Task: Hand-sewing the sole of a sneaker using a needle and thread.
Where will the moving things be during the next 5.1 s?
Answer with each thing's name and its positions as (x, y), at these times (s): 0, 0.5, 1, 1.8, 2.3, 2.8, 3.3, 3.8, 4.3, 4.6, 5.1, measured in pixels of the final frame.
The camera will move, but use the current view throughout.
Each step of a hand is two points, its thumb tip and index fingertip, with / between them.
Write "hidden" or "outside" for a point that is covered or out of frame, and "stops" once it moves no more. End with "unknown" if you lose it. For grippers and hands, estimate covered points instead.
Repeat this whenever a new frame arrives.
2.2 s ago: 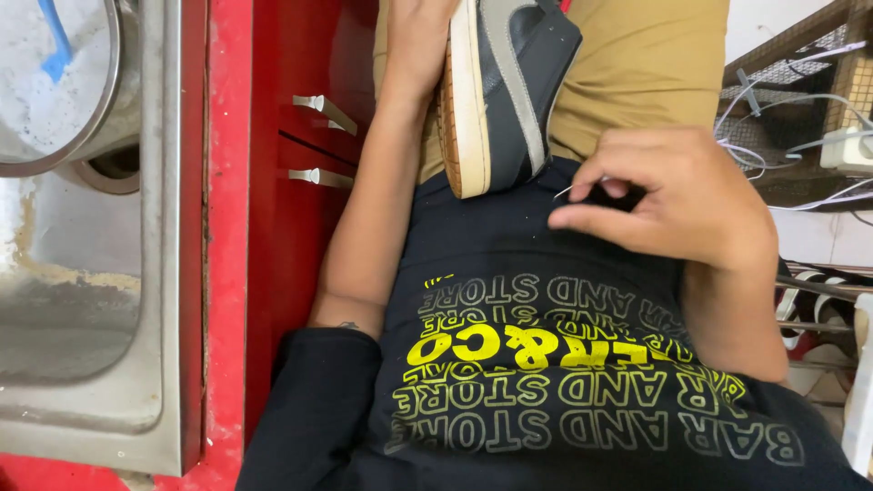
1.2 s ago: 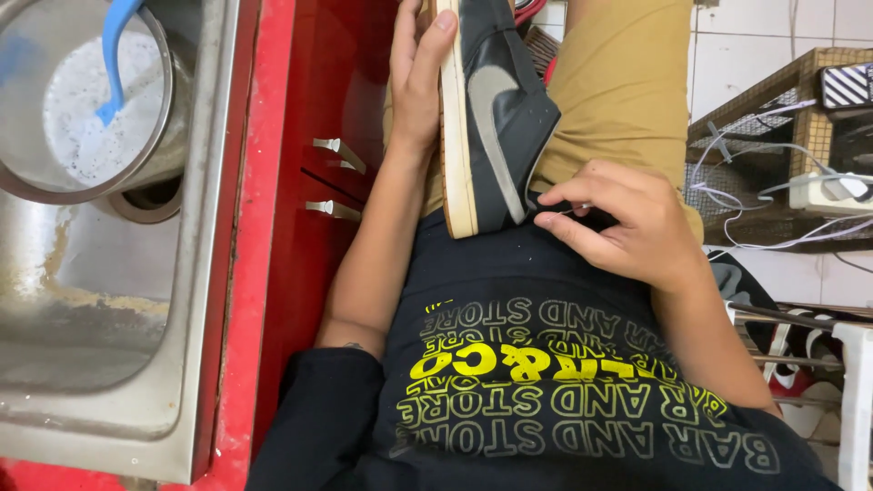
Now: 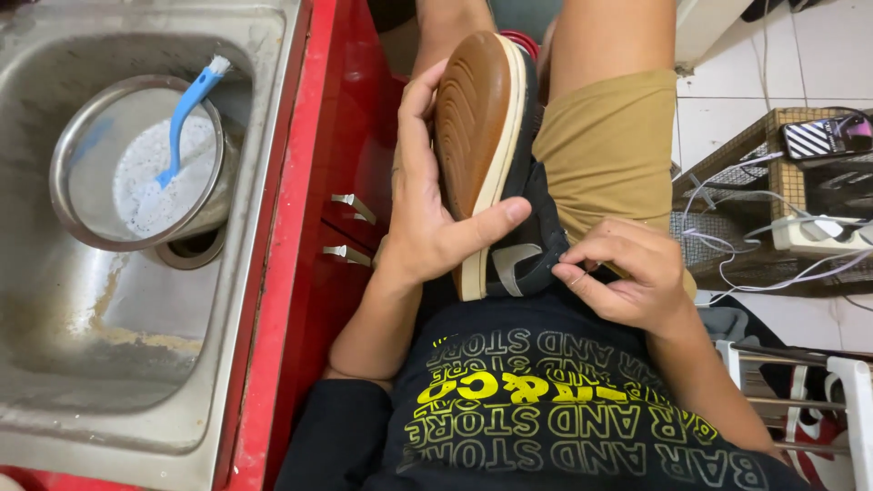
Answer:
black and grey sneaker: (496, 166) (493, 184) (494, 187) (489, 176) (521, 242) (513, 237) (554, 205) (532, 210) (541, 215) stops
thin bent metal needle: (578, 274) (571, 282) (567, 276) (575, 261) (679, 184) (665, 175) (663, 170) (562, 206) (565, 192) stops
left hand: (521, 203)/(446, 71) (508, 217)/(442, 84) (506, 226)/(443, 87) (490, 208)/(438, 77) (485, 163)/(548, 149) (501, 161)/(591, 111) (561, 136)/(595, 37) (513, 138)/(544, 64) (530, 150)/(565, 67) stops
right hand: (554, 264)/(566, 263) (544, 271)/(558, 271) (542, 268)/(557, 270) (551, 259)/(565, 259) (713, 159)/(704, 168) (700, 152)/(690, 146) (702, 145)/(688, 156) (590, 194)/(588, 190) (603, 168)/(588, 177) (600, 177)/(580, 185) (607, 177)/(582, 181)

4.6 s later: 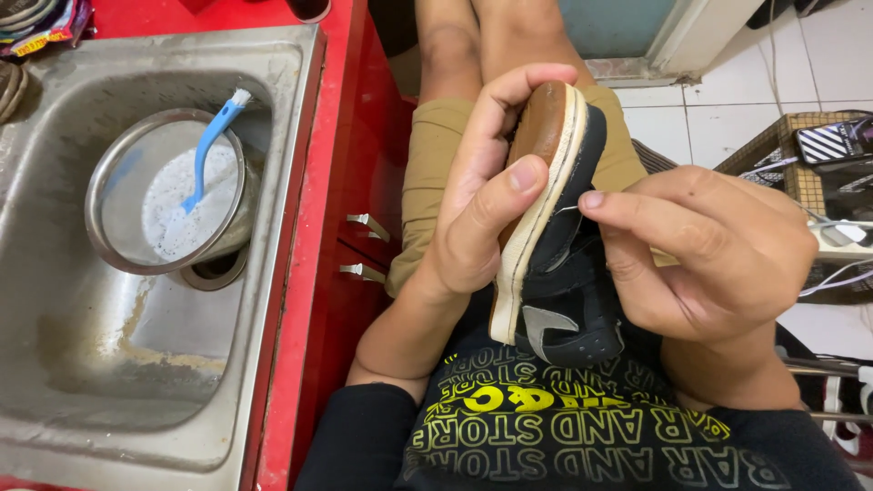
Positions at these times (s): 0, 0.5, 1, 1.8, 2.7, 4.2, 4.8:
black and grey sneaker: (552, 229) (558, 230) (557, 231) (557, 230) (557, 231) (563, 238) (571, 238)
thin bent metal needle: (570, 207) (571, 202) (573, 209) (574, 203) (566, 213) (596, 204) (608, 206)
left hand: (540, 165)/(571, 78) (542, 167)/(574, 79) (545, 167)/(575, 80) (545, 166)/(573, 75) (544, 163)/(574, 77) (530, 158)/(578, 84) (580, 238)/(591, 98)
right hand: (613, 186)/(593, 195) (621, 186)/(594, 192) (618, 192)/(597, 196) (614, 185)/(597, 192) (617, 193)/(588, 201) (622, 194)/(624, 197) (636, 199)/(635, 201)

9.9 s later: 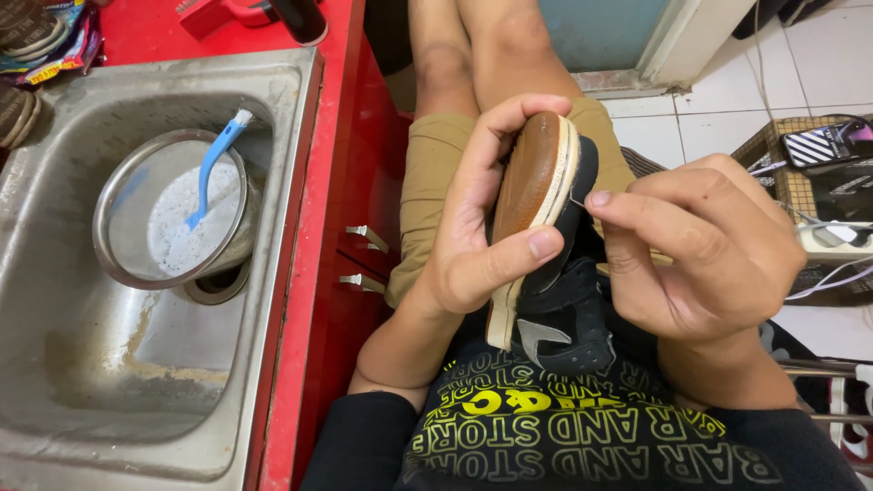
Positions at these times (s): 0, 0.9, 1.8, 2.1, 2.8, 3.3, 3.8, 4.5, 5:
black and grey sneaker: (548, 239) (548, 239) (547, 239) (548, 239) (545, 240) (551, 264) (548, 278) (549, 279) (548, 243)
thin bent metal needle: (578, 203) (581, 201) (577, 199) (580, 205) (612, 199) (618, 208) (607, 239) (597, 245) (632, 195)
left hand: (552, 234)/(558, 106) (556, 236)/(559, 109) (549, 234)/(555, 107) (552, 237)/(558, 111) (547, 238)/(559, 108) (516, 299)/(610, 164) (500, 317)/(610, 197) (501, 319)/(610, 195) (470, 226)/(585, 134)
right hand: (605, 199)/(599, 200) (605, 199)/(605, 199) (600, 199)/(599, 194) (604, 206)/(602, 202) (636, 196)/(648, 195) (647, 203)/(653, 196) (634, 231)/(639, 225) (622, 241)/(625, 232) (568, 245)/(615, 142)

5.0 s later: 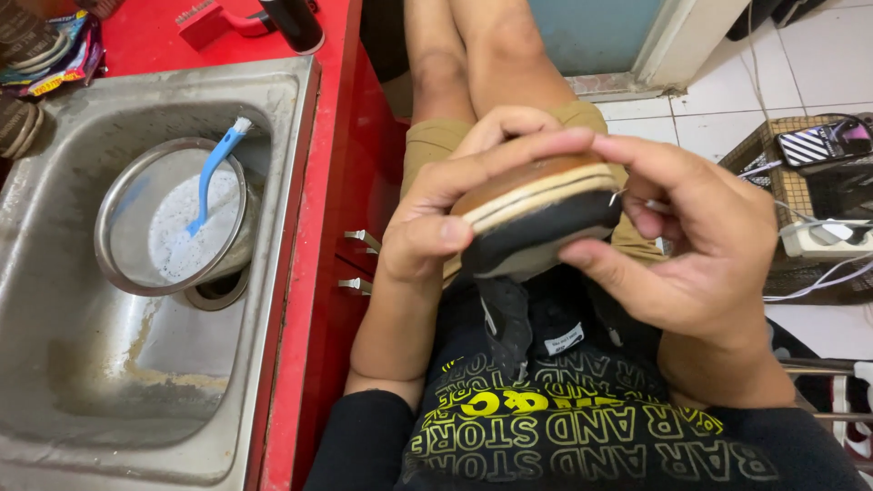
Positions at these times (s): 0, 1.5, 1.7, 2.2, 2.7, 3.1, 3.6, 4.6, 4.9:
black and grey sneaker: (540, 243) (503, 241) (501, 240) (502, 240) (505, 238) stops
thin bent metal needle: (622, 195) (550, 232) (553, 234) (551, 231) (553, 233) stops
left hand: (461, 226)/(574, 135) (526, 257)/(517, 192) (526, 254)/(515, 192) (528, 252)/(517, 189) stops
right hand: (561, 245)/(605, 143) (580, 219)/(572, 212) (583, 215)/(574, 220) (594, 204)/(570, 215) (602, 212)/(572, 216) (592, 216)/(566, 230) (587, 215)/(563, 229) (608, 203)/(564, 227) (608, 202)/(562, 229)

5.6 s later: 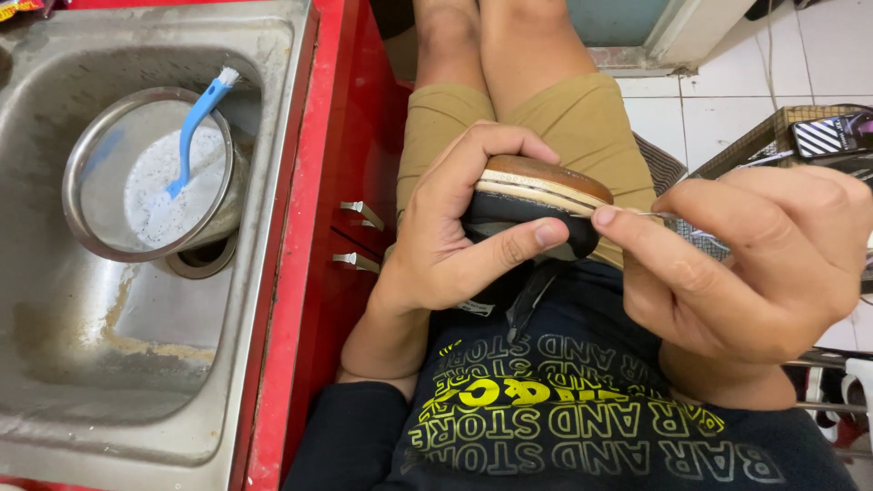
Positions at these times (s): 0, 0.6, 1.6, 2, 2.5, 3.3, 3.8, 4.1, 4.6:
black and grey sneaker: (535, 215) (539, 220) (541, 219) (557, 228) (555, 227) (570, 232) (562, 230) (564, 230) (570, 234)
thin bent metal needle: (644, 214) (586, 229) (649, 214) (628, 239) (603, 233) (619, 244) (613, 240) (612, 239) (683, 226)
left hand: (558, 225)/(546, 158) (563, 234)/(553, 164) (567, 230)/(553, 158) (588, 246)/(580, 176) (584, 245)/(573, 173) (605, 252)/(593, 180) (594, 248)/(581, 178) (594, 249)/(586, 179) (603, 254)/(589, 183)
right hand: (665, 201)/(598, 212) (648, 192)/(600, 215) (669, 194)/(599, 216) (676, 211)/(638, 224) (672, 203)/(619, 224) (677, 246)/(634, 234) (682, 219)/(624, 226) stops

